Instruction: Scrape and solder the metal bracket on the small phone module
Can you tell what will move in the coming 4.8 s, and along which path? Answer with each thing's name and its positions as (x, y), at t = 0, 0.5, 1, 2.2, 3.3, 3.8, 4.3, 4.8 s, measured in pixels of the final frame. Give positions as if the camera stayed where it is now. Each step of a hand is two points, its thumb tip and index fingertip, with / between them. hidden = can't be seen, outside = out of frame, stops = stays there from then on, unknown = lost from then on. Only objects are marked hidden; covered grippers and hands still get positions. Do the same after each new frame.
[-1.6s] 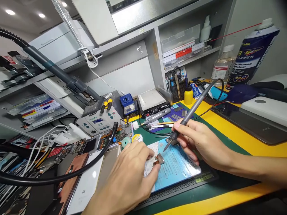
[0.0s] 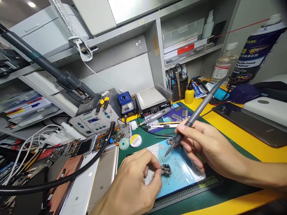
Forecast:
grey pen-style soldering iron: (196, 115) (197, 114) (198, 113) (198, 118) (190, 117) (189, 119) (186, 121) (189, 122)
small phone module with metal bracket and flex cable: (165, 170) (165, 161) (163, 161) (162, 164) (162, 162) stops
left hand: (156, 169)/(158, 175) (156, 167)/(161, 167) (159, 166)/(160, 169) (162, 164)/(158, 173) (160, 161)/(157, 172) (160, 160)/(157, 171) (158, 161)/(157, 170) (158, 161)/(155, 172)
right hand: (175, 123)/(185, 140) (175, 121)/(189, 140) (179, 120)/(184, 135) (177, 124)/(187, 141) (167, 138)/(181, 146) (166, 139)/(182, 146) (165, 139)/(181, 145) (170, 139)/(179, 145)

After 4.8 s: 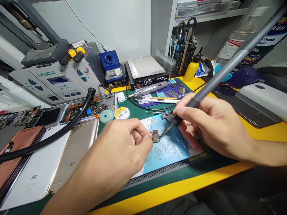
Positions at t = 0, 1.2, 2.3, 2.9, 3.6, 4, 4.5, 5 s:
grey pen-style soldering iron: (209, 87) (210, 89) (218, 94) (217, 92) stops
right hand: (171, 111)/(182, 119) (175, 110)/(184, 118) (177, 112)/(181, 120) stops

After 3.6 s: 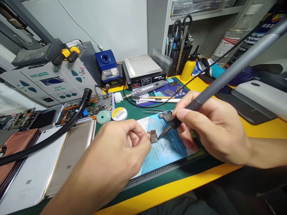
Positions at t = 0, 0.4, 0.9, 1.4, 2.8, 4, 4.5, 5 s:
grey pen-style soldering iron: (213, 90) (213, 89) (214, 89) (213, 88) (215, 88) (215, 88) (215, 87) (222, 78)

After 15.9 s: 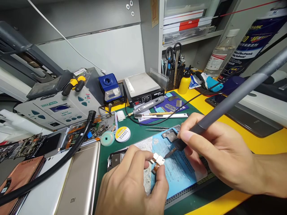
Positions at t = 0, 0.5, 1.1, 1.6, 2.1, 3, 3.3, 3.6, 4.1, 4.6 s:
grey pen-style soldering iron: (221, 109) (222, 109) (223, 109) (219, 101) (214, 101) (201, 105) (201, 104) (206, 102) (209, 102) (211, 102)
left hand: (152, 164)/(152, 160) (152, 164)/(152, 160) (152, 164)/(153, 161) (154, 163)/(157, 157) (155, 165)/(160, 156) (147, 157)/(150, 153) (146, 157)/(155, 153) (145, 158)/(153, 144) (161, 178)/(152, 177) (156, 165)/(153, 161)
right hand: (181, 130)/(187, 142) (180, 129)/(186, 142) (180, 129)/(187, 142) (177, 124)/(186, 134) (178, 124)/(187, 135) (176, 119)/(185, 131) (177, 117)/(190, 132) (180, 116)/(190, 129) (179, 115)/(193, 132) (180, 116)/(196, 138)

